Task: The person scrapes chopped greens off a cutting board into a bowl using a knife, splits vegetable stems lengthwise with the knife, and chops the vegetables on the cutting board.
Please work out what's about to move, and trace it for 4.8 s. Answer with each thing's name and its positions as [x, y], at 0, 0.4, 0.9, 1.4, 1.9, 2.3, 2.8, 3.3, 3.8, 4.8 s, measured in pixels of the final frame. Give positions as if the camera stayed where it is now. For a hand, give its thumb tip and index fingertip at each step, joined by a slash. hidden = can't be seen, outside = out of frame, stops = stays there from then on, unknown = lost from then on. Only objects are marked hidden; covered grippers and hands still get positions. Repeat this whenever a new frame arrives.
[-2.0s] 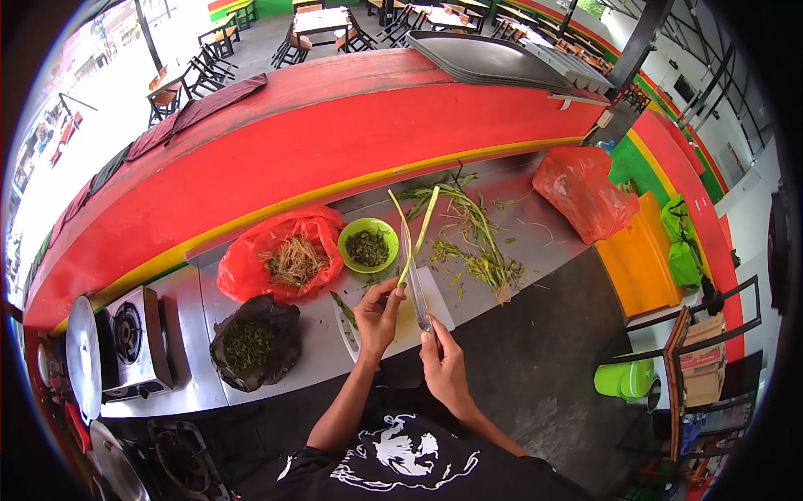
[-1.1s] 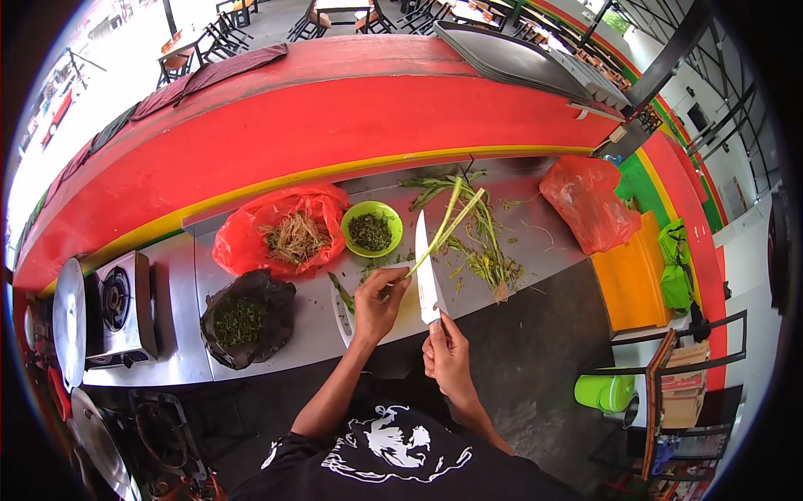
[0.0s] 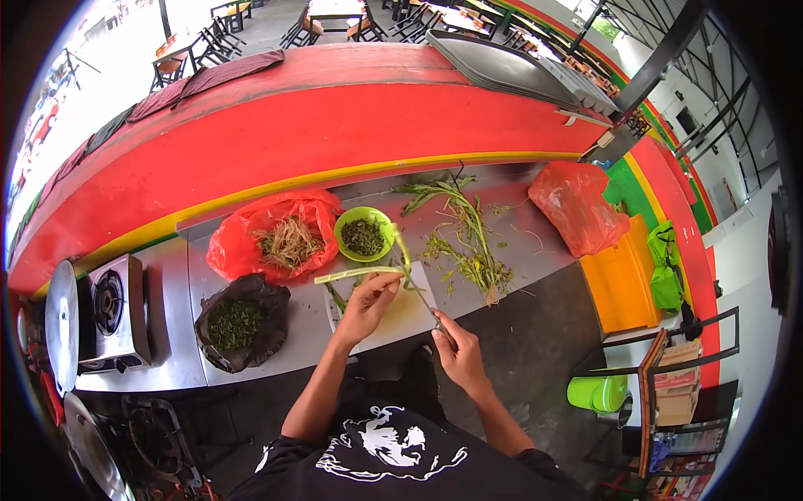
kitchen knife: [427, 304] [407, 311] [411, 317] [403, 328] [401, 336] [403, 338] [397, 341] [396, 332] [402, 325] [396, 302]
long green vegetable stalk: [391, 269] [384, 307] [392, 297] [395, 305] [392, 306] [396, 315] [387, 315] [388, 312] [395, 305] [398, 313]
left hand: [394, 286]/[402, 276] [356, 280]/[400, 281] [388, 296]/[394, 286] [395, 306]/[395, 313] [394, 303]/[395, 305] [399, 318]/[395, 328] [390, 317]/[388, 332] [392, 311]/[388, 323] [400, 301]/[392, 321] [406, 292]/[399, 312]
right hand: [435, 329]/[436, 308] [443, 337]/[438, 314] [443, 340]/[438, 319] [431, 356]/[431, 336] [416, 362]/[424, 341] [419, 367]/[429, 349] [410, 369]/[421, 351] [408, 363]/[419, 343] [411, 356]/[423, 336] [414, 348]/[428, 328]

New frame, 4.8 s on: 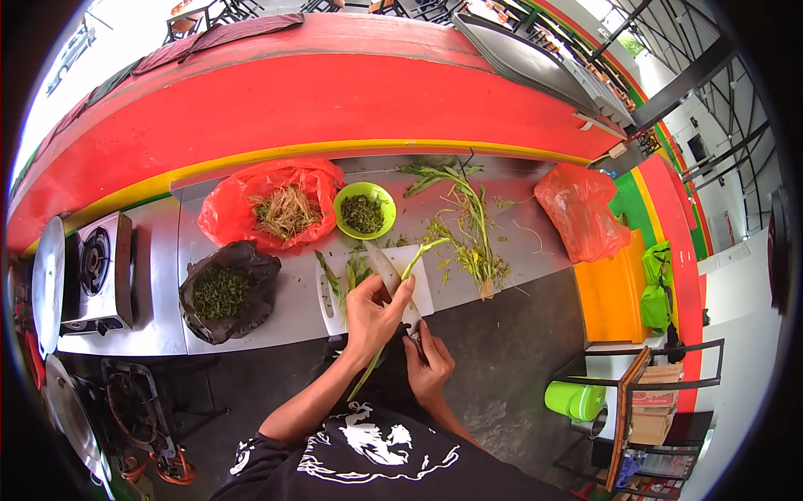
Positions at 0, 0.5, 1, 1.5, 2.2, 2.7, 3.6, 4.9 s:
kitchen knife: [394, 286] [393, 282] [395, 278] [429, 287] [444, 306] [432, 319] [417, 312] [417, 312]
long green vegetable stalk: [395, 298] [395, 301] [397, 307] [419, 351] [325, 225] [301, 272] [347, 283] [350, 282]
left hand: [407, 277]/[397, 297] [407, 279]/[396, 298] [408, 282]/[396, 296] [424, 297]/[409, 312] [324, 200]/[325, 195] [345, 266]/[342, 258] [387, 290]/[390, 285] [402, 285]/[404, 281]
right hand: [407, 336]/[424, 318] [406, 335]/[422, 317] [408, 332]/[425, 314] [419, 327]/[438, 309] [440, 340]/[447, 331] [434, 343]/[434, 337] [424, 339]/[423, 331] [424, 339]/[425, 331]

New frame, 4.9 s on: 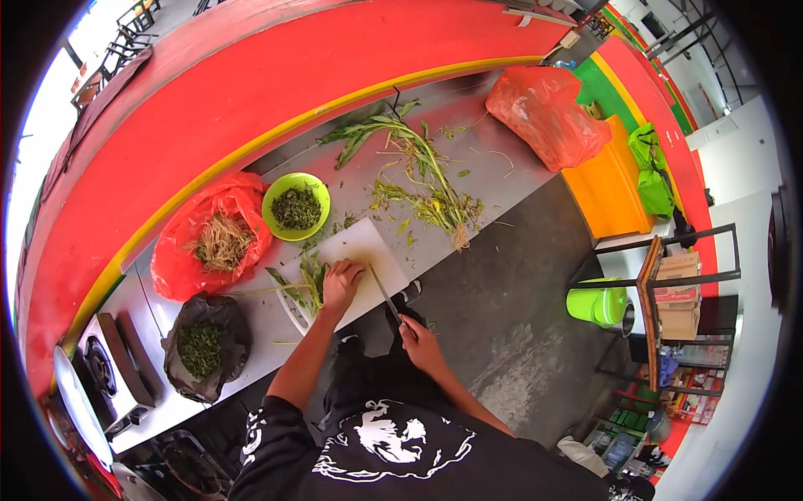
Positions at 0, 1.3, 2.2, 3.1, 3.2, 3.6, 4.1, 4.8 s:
kitchen knife: [385, 297] [382, 283] [380, 284] [375, 284] [374, 283] [374, 280] [370, 271] [372, 283]
right hand: [401, 325]/[401, 313] [396, 307]/[396, 299] [385, 301]/[387, 288] [383, 303]/[385, 290] [380, 303]/[382, 290] [383, 298]/[384, 287] [380, 292]/[381, 283] [380, 303]/[381, 293]

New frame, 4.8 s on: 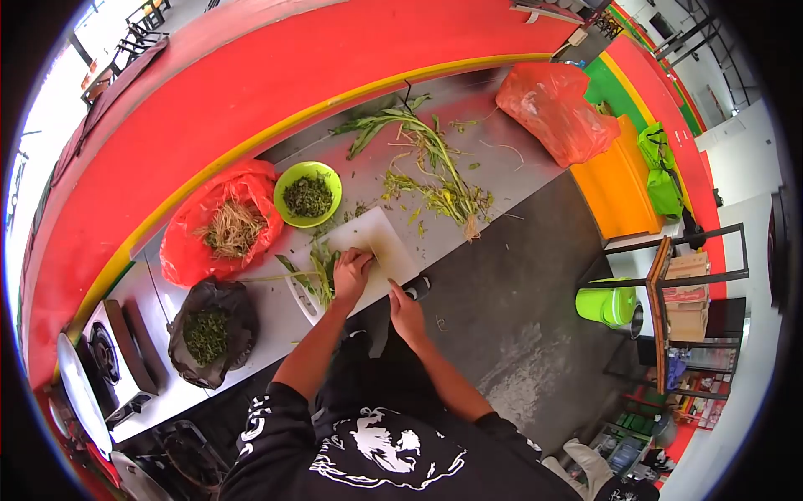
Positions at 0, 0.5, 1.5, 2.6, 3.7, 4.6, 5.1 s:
kitchen knife: [383, 271] [380, 264] [377, 261] [376, 264] [369, 255] [371, 262] [372, 267]
right hand: [390, 291]/[391, 281] [388, 287]/[389, 275] [385, 279]/[386, 269] [384, 280]/[383, 268] [379, 273]/[381, 263] [382, 281]/[383, 273] [382, 288]/[383, 281]

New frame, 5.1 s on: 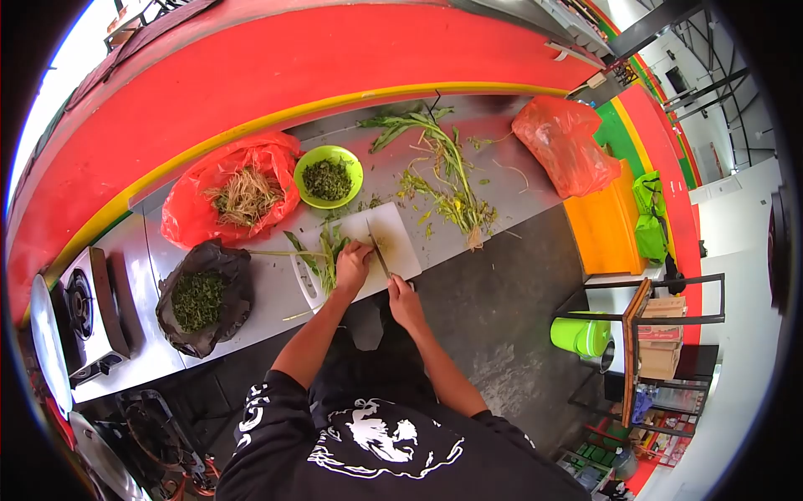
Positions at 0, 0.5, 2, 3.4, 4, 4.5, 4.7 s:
kitchen knife: [381, 258] [379, 258] [388, 274] [393, 267] [389, 259] stops
right hand: [388, 279]/[389, 273] [386, 281]/[387, 274] [397, 295]/[397, 288] [407, 284]/[404, 280] [401, 276]/[399, 269] stops

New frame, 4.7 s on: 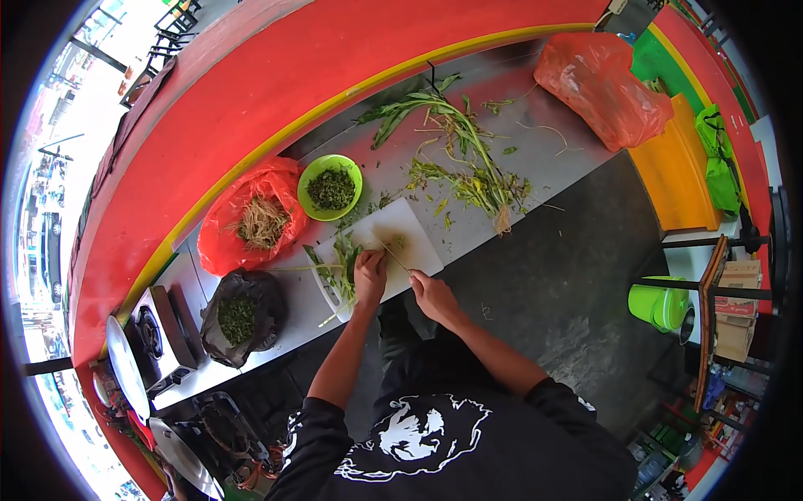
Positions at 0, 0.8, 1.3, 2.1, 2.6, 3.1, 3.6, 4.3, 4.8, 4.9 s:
kitchen knife: [398, 261] [392, 256] [391, 255] [384, 249] [386, 251] [406, 254] [409, 267] [400, 256] stops
right hand: [412, 277]/[411, 267] [407, 274]/[406, 264] [407, 276]/[406, 263] [402, 269]/[401, 258] [402, 270]/[402, 257] [420, 272]/[419, 262] [427, 286]/[425, 275] [416, 273]/[414, 262] stops

